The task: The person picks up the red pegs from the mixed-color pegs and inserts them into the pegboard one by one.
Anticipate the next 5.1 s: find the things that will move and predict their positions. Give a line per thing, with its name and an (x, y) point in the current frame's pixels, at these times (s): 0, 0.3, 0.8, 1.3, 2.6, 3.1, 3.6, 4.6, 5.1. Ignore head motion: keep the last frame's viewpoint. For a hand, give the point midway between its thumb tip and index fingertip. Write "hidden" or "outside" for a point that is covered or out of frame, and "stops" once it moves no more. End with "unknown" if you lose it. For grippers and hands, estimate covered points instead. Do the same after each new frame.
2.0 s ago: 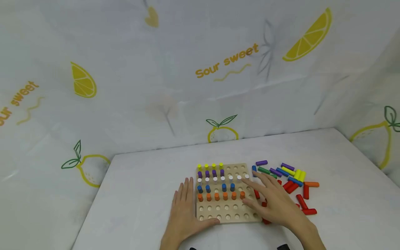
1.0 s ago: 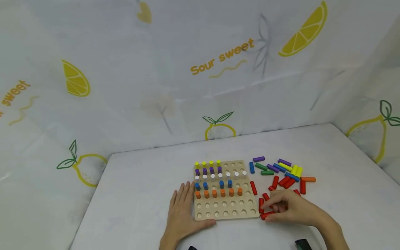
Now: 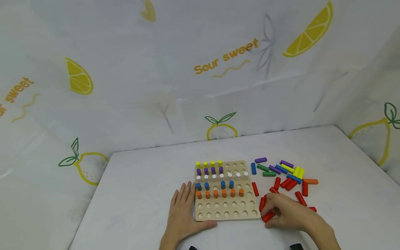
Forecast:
red peg: (269, 217) (269, 215) (256, 212) (225, 209) (198, 201) (199, 202) stops
right hand: (267, 224) (268, 221) (256, 217) (228, 214) (200, 203) (200, 205) (201, 205) (251, 180) (259, 185)

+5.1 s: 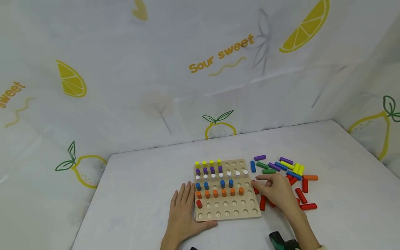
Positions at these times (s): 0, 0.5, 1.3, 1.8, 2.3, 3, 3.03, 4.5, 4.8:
red peg: (256, 190) (256, 187) (259, 183) (257, 177) (249, 174) (227, 184) (225, 184) (207, 202) (207, 202)
right hand: (259, 183) (262, 184) (263, 185) (262, 180) (252, 177) (229, 187) (228, 188) (208, 205) (209, 204)

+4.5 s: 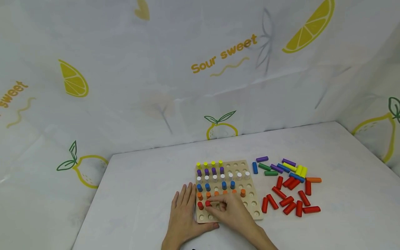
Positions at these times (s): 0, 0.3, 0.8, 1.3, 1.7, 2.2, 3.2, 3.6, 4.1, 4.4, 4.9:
red peg: (273, 201) (273, 201) (273, 201) (273, 201) (273, 201) (273, 202) (274, 204) (274, 202) (273, 200) (273, 200) (270, 194)
right hand: (209, 207) (210, 206) (210, 208) (213, 206) (221, 198) (249, 186) (273, 198) (275, 201) (274, 202) (274, 202) (273, 198)

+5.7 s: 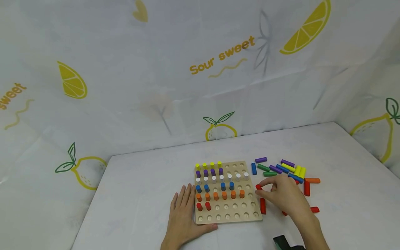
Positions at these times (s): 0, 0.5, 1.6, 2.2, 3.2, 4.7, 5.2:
red peg: (259, 187) (245, 187) (216, 201) (217, 202) stops
right hand: (262, 191) (247, 191) (219, 205) (218, 206) (221, 206) (260, 198) (267, 204)

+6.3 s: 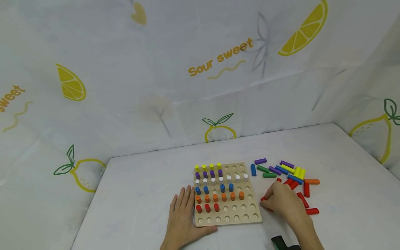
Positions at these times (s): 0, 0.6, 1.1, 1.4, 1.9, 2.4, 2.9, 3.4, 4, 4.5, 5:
red peg: (264, 200) (261, 193) (258, 188) (252, 187) (244, 189) (235, 196) (226, 202) (225, 204) (225, 204) stops
right hand: (267, 205) (264, 196) (261, 192) (256, 191) (246, 193) (236, 199) (228, 206) (227, 208) (227, 210) (227, 212) (230, 210)

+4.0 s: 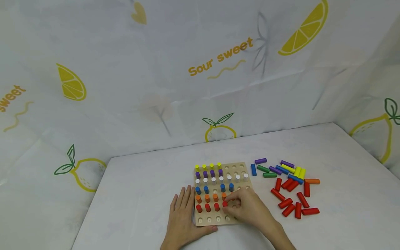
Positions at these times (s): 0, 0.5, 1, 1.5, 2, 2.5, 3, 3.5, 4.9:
red peg: (278, 194) (278, 194) (278, 194) (278, 194) (278, 194) (278, 194) (276, 192) (276, 193) (262, 188)
right hand: (227, 210) (227, 211) (230, 209) (245, 196) (264, 191) (275, 194) (279, 197) (279, 198) (264, 193)

